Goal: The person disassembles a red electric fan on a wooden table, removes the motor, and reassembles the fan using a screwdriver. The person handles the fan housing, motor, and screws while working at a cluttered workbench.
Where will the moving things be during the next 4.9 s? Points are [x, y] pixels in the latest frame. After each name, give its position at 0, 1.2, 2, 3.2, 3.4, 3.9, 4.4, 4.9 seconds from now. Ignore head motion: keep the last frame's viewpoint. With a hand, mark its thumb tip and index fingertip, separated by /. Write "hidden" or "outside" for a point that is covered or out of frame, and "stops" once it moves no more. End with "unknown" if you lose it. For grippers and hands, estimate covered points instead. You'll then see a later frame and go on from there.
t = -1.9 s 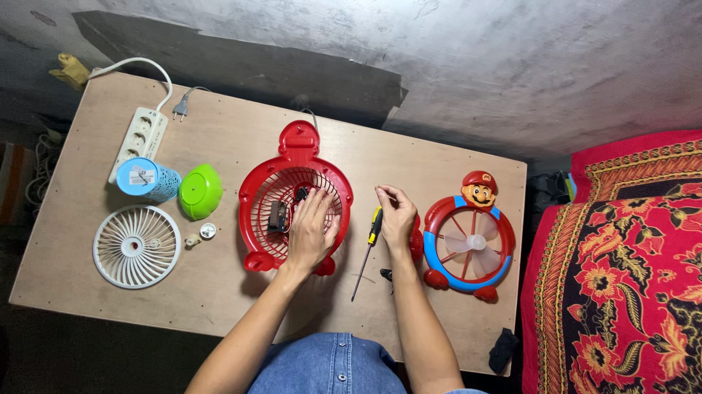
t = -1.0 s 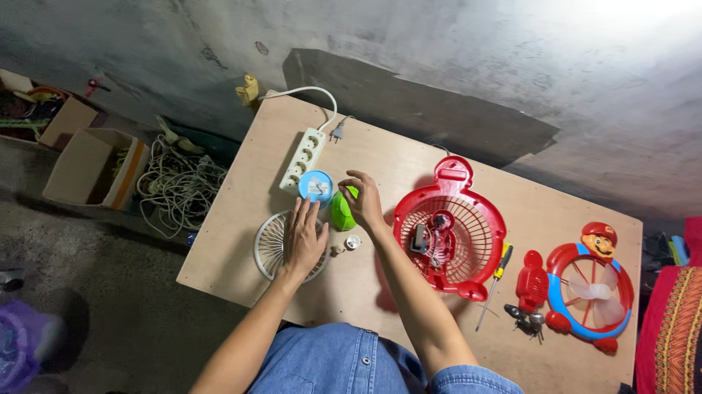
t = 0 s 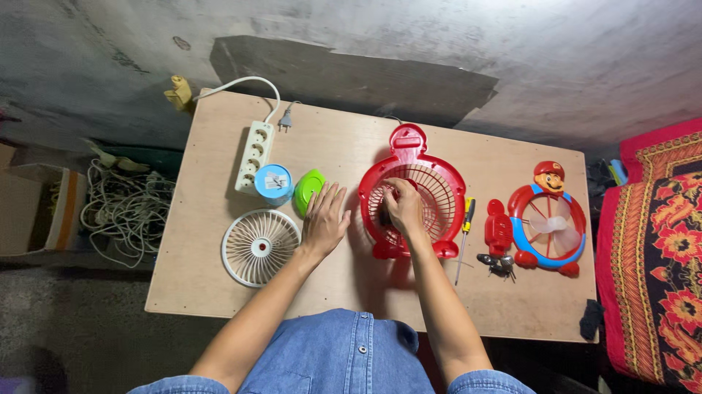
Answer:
yellow and black screwdriver: [465, 229] [465, 229] [465, 229] [465, 229] [465, 229] [463, 225] [500, 193] [478, 159]
left hand: [348, 214]/[342, 189] [395, 211]/[387, 200] [403, 198]/[399, 186] [403, 201]/[394, 188] [401, 199]/[392, 187] [399, 200]/[392, 187] [401, 204]/[397, 191] [402, 205]/[399, 190]
right hand: [386, 189]/[386, 181] [399, 196]/[399, 188] [409, 191]/[407, 186] [453, 187]/[453, 179] [477, 194]/[477, 190] [457, 216]/[473, 203] [500, 182]/[521, 169] [484, 162]/[512, 143]

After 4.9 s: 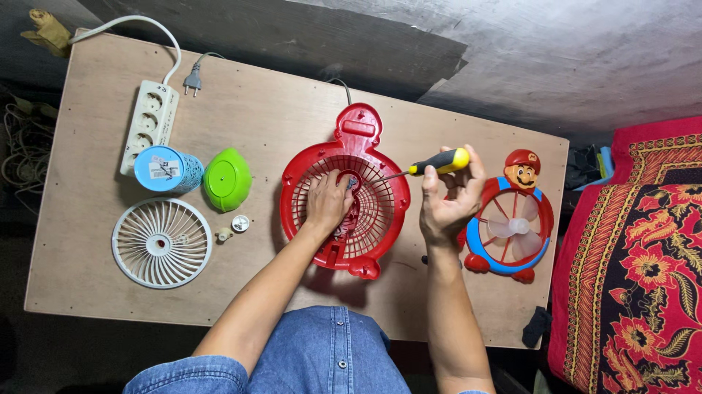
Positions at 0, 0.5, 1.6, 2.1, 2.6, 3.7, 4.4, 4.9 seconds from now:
yellow and black screwdriver: [415, 170] [395, 164] [383, 170] [383, 163] hidden hidden hidden hidden
right hand: [429, 169]/[468, 147] [404, 172]/[435, 155] [388, 176]/[416, 158] [390, 159]/[392, 148] [346, 165]/[364, 152] [346, 165]/[359, 145] [371, 164]/[365, 157] [370, 164]/[370, 156]

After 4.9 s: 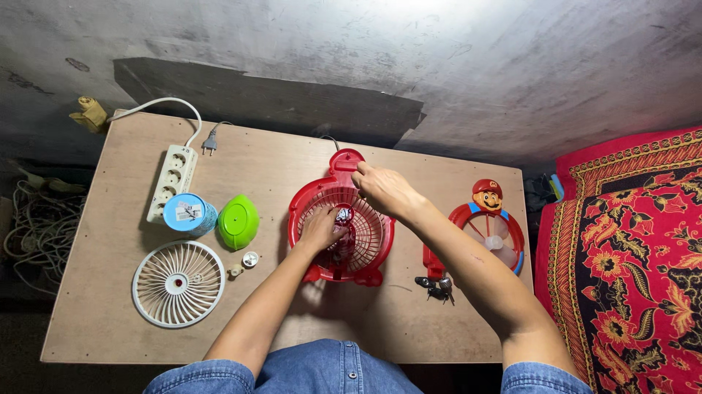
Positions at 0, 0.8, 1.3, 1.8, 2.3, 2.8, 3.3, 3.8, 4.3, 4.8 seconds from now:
yellow and black screwdriver: hidden hidden hidden hidden hidden hidden [371, 192] [364, 207] [319, 215] [314, 228]
left hand: [345, 232]/[337, 208] [343, 235]/[335, 205] [342, 235]/[333, 205] [343, 236]/[334, 204] [341, 237]/[334, 205] [342, 235]/[335, 204] [342, 234]/[334, 202] [302, 211]/[297, 201] [250, 210]/[248, 212] [261, 207]/[259, 207]
right hand: [363, 188]/[363, 182] [358, 186]/[368, 178] [360, 193]/[373, 188] [362, 194]/[363, 190] [355, 192]/[356, 190] [355, 193]/[351, 185] [377, 195]/[382, 193] [373, 227]/[372, 209] [325, 233]/[323, 218] [322, 248]/[320, 232]

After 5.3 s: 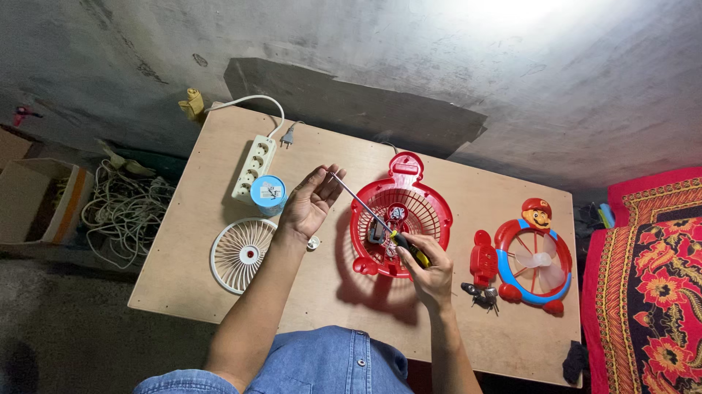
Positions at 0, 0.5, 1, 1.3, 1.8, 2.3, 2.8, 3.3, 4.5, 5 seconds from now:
yellow and black screwdriver: [395, 235] [408, 240] [409, 240] [404, 242] [411, 235] [433, 208] [461, 207] [438, 210] [421, 203] [408, 185]
left hand: [319, 173]/[325, 169] [333, 181]/[337, 175] [336, 185]/[340, 179] [333, 185]/[338, 179] [357, 196]/[366, 193] [372, 184]/[376, 185] [391, 229]/[387, 224] [386, 246]/[386, 222] [388, 239]/[387, 219] [389, 215]/[393, 216]
right hand: [400, 250]/[404, 233] [414, 255]/[417, 239] [413, 255]/[419, 238] [408, 255]/[412, 238] [413, 249]/[418, 232] [458, 234]/[468, 214] [478, 216]/[490, 205] [441, 213]/[451, 203] [413, 206]/[426, 197] [398, 197]/[411, 173]

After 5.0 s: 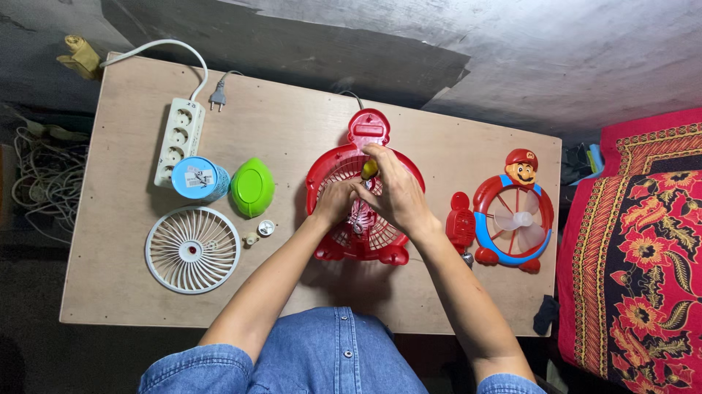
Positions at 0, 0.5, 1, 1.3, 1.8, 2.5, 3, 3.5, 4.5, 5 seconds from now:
yellow and black screwdriver: [366, 173] [364, 177] [363, 179] [370, 176] [374, 179] [377, 182] [377, 178] [375, 179] hidden hidden
left hand: [358, 190]/[364, 190] [368, 190]/[365, 170] [365, 189]/[370, 175] [374, 193]/[367, 160] [368, 186]/[373, 164] [369, 188]/[377, 170] [372, 183]/[371, 172] [373, 192]/[371, 160] [341, 208]/[349, 185] [338, 208]/[349, 184]
right hand: [356, 188]/[368, 157] [349, 176]/[371, 166] [364, 187]/[359, 168] [365, 184]/[382, 171] [371, 191]/[371, 169] [371, 192]/[374, 168] [362, 179]/[386, 169] [367, 186]/[374, 176] [357, 175]/[359, 167] [358, 180]/[364, 183]

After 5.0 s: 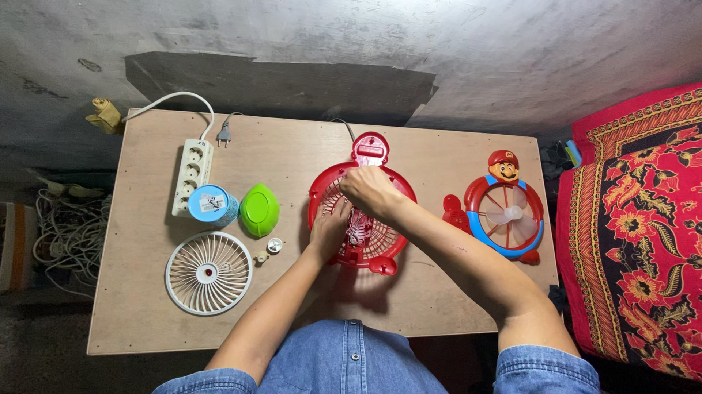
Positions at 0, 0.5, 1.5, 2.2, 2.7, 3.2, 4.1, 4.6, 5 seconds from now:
motor stator with yellow coil: [345, 223] [345, 223] [345, 223] [345, 223] [345, 223] [345, 223] [347, 212] [370, 207] [375, 208]
black motor bracket: hidden hidden [451, 254] [451, 254] [453, 253] [428, 217] [328, 196] [338, 183] [359, 193]
left hand: [340, 222]/[347, 199] [338, 224]/[347, 198] [360, 219]/[352, 188] [435, 240]/[439, 213] [448, 241]/[449, 219] [415, 214]/[411, 207] [318, 199]/[318, 194] [324, 188]/[327, 183] [350, 200]/[353, 196]
right hand: [355, 190]/[361, 193] [360, 188]/[364, 193] [409, 229]/[416, 216] [449, 244]/[454, 235] [447, 256]/[452, 246] [424, 224]/[430, 208] [345, 212]/[349, 208] [381, 207]/[378, 199] [389, 207]/[384, 198]

